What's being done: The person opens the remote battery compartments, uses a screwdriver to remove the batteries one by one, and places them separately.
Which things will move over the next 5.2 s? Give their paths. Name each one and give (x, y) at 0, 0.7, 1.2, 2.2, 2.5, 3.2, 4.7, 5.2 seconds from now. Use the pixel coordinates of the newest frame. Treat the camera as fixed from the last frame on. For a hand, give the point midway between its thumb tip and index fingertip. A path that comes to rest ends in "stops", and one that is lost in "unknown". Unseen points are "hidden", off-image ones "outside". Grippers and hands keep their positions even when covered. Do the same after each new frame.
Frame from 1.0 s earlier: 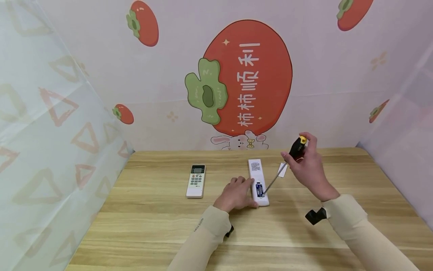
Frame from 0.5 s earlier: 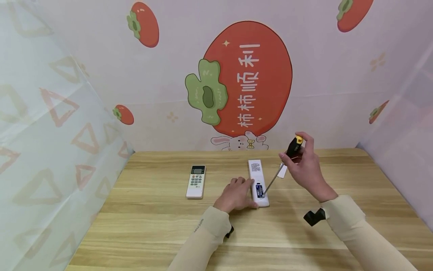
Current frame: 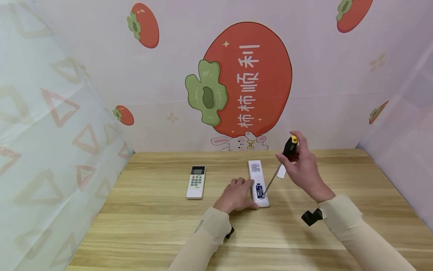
black and yellow screwdriver: (283, 161) (275, 159) (272, 159) (270, 165) (269, 166) (269, 170) (276, 167) (270, 160)
right hand: (281, 144) (269, 143) (265, 141) (261, 150) (261, 153) (261, 162) (270, 159) (263, 149)

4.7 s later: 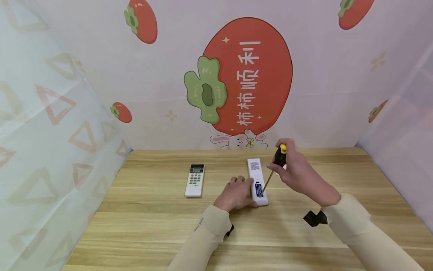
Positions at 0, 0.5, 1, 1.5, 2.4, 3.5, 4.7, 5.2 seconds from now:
black and yellow screwdriver: (276, 166) (270, 158) (271, 162) (271, 165) (275, 162) (274, 162) (272, 157) (272, 157)
right hand: (270, 157) (263, 147) (263, 154) (264, 157) (269, 153) (269, 152) (267, 140) (265, 140)

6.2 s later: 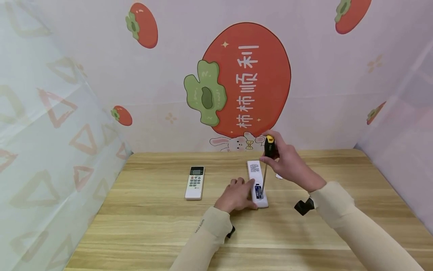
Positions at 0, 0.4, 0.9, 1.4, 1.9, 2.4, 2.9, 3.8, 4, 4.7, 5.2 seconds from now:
black and yellow screwdriver: (267, 161) (266, 169) (271, 173) (269, 184) (270, 179) (276, 174) (282, 170) stops
small blue battery: (260, 192) (260, 192) (260, 192) (261, 191) (287, 180) stops
right hand: (259, 148) (257, 158) (263, 171) (262, 189) (265, 183) (270, 177) (277, 171) stops

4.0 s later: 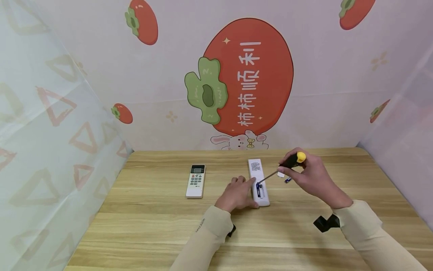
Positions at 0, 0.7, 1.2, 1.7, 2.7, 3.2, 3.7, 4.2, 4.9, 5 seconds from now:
black and yellow screwdriver: (283, 168) (284, 166) (284, 166) (284, 159) (280, 149) (278, 148) (280, 147) (278, 149) (273, 147) (272, 146)
right hand: (278, 168) (279, 166) (279, 167) (279, 158) (278, 141) (276, 141) (277, 138) (275, 140) (268, 139) (267, 138)

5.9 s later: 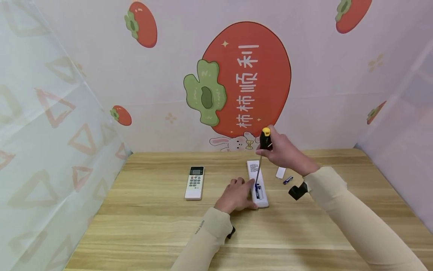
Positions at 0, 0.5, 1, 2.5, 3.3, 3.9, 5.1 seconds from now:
black and yellow screwdriver: (262, 152) (259, 161) (260, 160) (266, 153) (271, 153) (262, 159) (265, 168)
right hand: (256, 145) (251, 156) (252, 157) (261, 143) (268, 146) (255, 153) (260, 165)

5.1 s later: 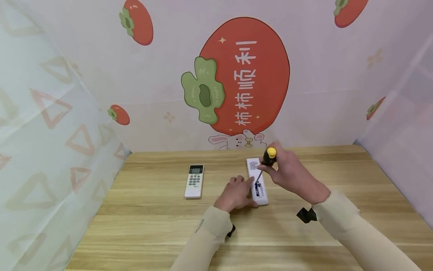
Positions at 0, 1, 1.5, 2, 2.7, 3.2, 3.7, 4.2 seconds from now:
black and yellow screwdriver: (265, 166) (270, 153) (268, 145) (270, 147) (273, 162) (276, 166) (280, 161) (278, 158)
right hand: (259, 163) (266, 147) (263, 134) (265, 137) (269, 160) (273, 165) (279, 158) (276, 154)

